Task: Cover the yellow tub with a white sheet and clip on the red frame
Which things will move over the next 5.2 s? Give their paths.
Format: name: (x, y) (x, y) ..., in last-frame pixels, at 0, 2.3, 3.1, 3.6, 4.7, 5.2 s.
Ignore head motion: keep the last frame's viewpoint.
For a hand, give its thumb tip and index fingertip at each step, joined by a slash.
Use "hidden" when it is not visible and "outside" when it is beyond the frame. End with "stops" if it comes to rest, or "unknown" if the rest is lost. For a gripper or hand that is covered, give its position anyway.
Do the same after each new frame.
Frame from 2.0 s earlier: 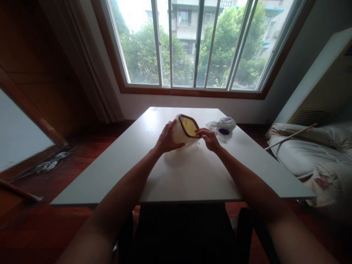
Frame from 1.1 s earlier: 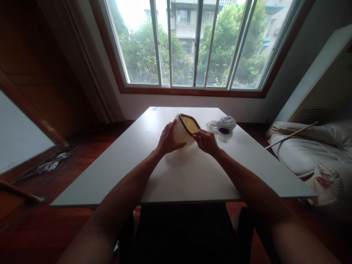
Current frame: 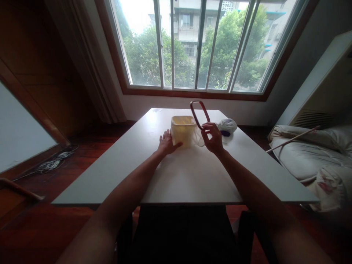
yellow plastic tub: (183, 132) (183, 132) (183, 132) (191, 133) (188, 130) (191, 131)
red rim frame: (200, 116) hidden (144, 139) stops
thin white plastic liner bag: (185, 132) (186, 132) (186, 132) (194, 134) (190, 127) (191, 128)
right hand: (203, 132)/(202, 129) (202, 136)/(197, 131) (212, 142)/(213, 144) (205, 129)/(202, 134) (198, 133)/(198, 134) (198, 134)/(199, 130)

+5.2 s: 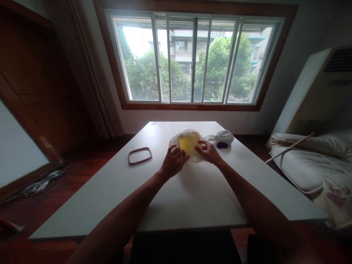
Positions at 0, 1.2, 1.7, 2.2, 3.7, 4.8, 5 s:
yellow plastic tub: (188, 145) (193, 151) (193, 140) (194, 138) (175, 144) stops
thin white plastic liner bag: (186, 144) (191, 143) (192, 146) (189, 146) (209, 145) (186, 157) (166, 145)
left hand: (186, 158)/(189, 158) (188, 161)/(193, 162) (187, 157)/(188, 159) (181, 151)/(176, 138) (176, 149)/(161, 136) (175, 158)/(177, 158) (153, 146)/(157, 145)
right hand: (195, 148)/(197, 143) (199, 139)/(198, 143) (191, 158)/(193, 151) (197, 152)/(198, 152) (223, 138)/(220, 135) (191, 158)/(187, 156) (200, 149)/(197, 148)

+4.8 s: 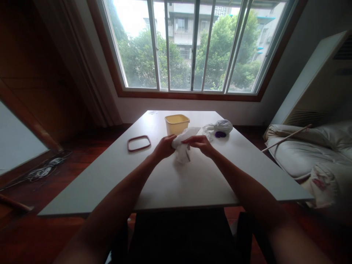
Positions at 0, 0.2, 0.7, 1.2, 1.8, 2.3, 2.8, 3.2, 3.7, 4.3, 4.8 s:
thin white plastic liner bag: (185, 142) (165, 131) (138, 140) (135, 139) stops
white plastic bag with contents: (221, 127) (221, 127) (221, 127) (221, 127) (207, 135) (199, 142) (189, 150) (189, 148) (191, 146) (197, 142) (190, 149)
left hand: (173, 145)/(176, 145) (152, 133)/(155, 132) (144, 140)/(136, 140) (166, 134)/(163, 130) (186, 152)/(187, 147) (186, 157)/(189, 159) (190, 157)/(191, 144) (186, 149)/(184, 151) (180, 147)/(177, 152) (176, 144)/(174, 150) (183, 151)/(186, 145)
right hand: (190, 145)/(186, 143) (199, 137)/(196, 136) (204, 142)/(204, 141) (204, 144)/(204, 142) (191, 164)/(186, 164) (201, 144)/(199, 140) (194, 152)/(192, 152) (189, 156)/(190, 150) (195, 145)/(194, 145) (202, 139)/(203, 140) (190, 146)/(192, 148)

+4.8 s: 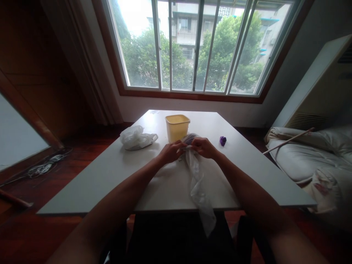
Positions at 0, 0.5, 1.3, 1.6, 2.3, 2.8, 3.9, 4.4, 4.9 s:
white plastic bag with contents: (191, 150) (190, 148) (186, 149) (191, 152) (196, 143) (184, 161) (190, 160) (184, 121) (176, 110)
left hand: (184, 151)/(187, 146) (180, 144)/(178, 145) (170, 140)/(174, 139) (171, 139)/(173, 139) (175, 149)/(177, 148) (182, 149)/(184, 152) (176, 152)/(171, 145) (166, 99)/(166, 105) unknown
right hand: (191, 147)/(193, 149) (210, 136)/(211, 137) (207, 138)/(203, 137) (208, 141)/(202, 134) (213, 136)/(213, 139) (193, 144)/(191, 142) (205, 162)/(209, 161) (209, 97)/(210, 104) (187, 99)/(188, 102)

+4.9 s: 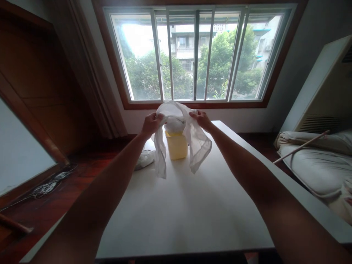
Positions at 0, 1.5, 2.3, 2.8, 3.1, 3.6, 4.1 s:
yellow plastic tub: (177, 145) (177, 145) (177, 145) (177, 145) (168, 126) (185, 144) (185, 145)
white plastic bag with contents: (178, 125) (185, 121) (142, 115) (152, 119) (167, 127) (185, 147) (183, 145)
right hand: (189, 113)/(190, 116) (200, 124)/(201, 123) (192, 145)/(191, 141) (183, 122)/(185, 119) (186, 134)/(183, 132) (191, 158)/(192, 153) (196, 162)/(197, 156)

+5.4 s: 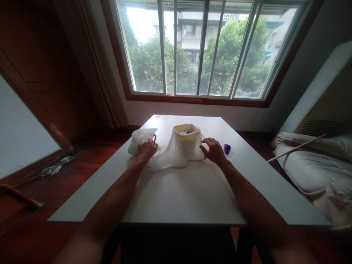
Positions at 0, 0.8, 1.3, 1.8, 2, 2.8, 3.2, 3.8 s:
yellow plastic tub: (186, 142) (186, 142) (186, 142) (186, 142) (189, 142) (193, 146) (191, 146) (188, 149)
red rim frame: (153, 139) (198, 136) (198, 131) (197, 130) (197, 129) (196, 136) (194, 136) (190, 139)
thin white plastic liner bag: (141, 142) (180, 142) (148, 141) (139, 142) stops
white plastic bag with contents: (181, 148) (181, 148) (181, 148) (181, 148) (190, 149) (191, 156) (189, 157) (187, 160)
left hand: (157, 143)/(155, 143) (174, 152)/(174, 155) (157, 146)/(153, 149) (184, 144)/(181, 133) (186, 144)/(183, 136) (189, 155)/(179, 134) stops
right hand: (201, 146)/(201, 143) (192, 152)/(192, 144) (203, 142)/(205, 136) (203, 139)/(204, 133) (202, 141)/(205, 133) (199, 150)/(205, 134) (198, 151)/(205, 132) (198, 152)/(202, 136)

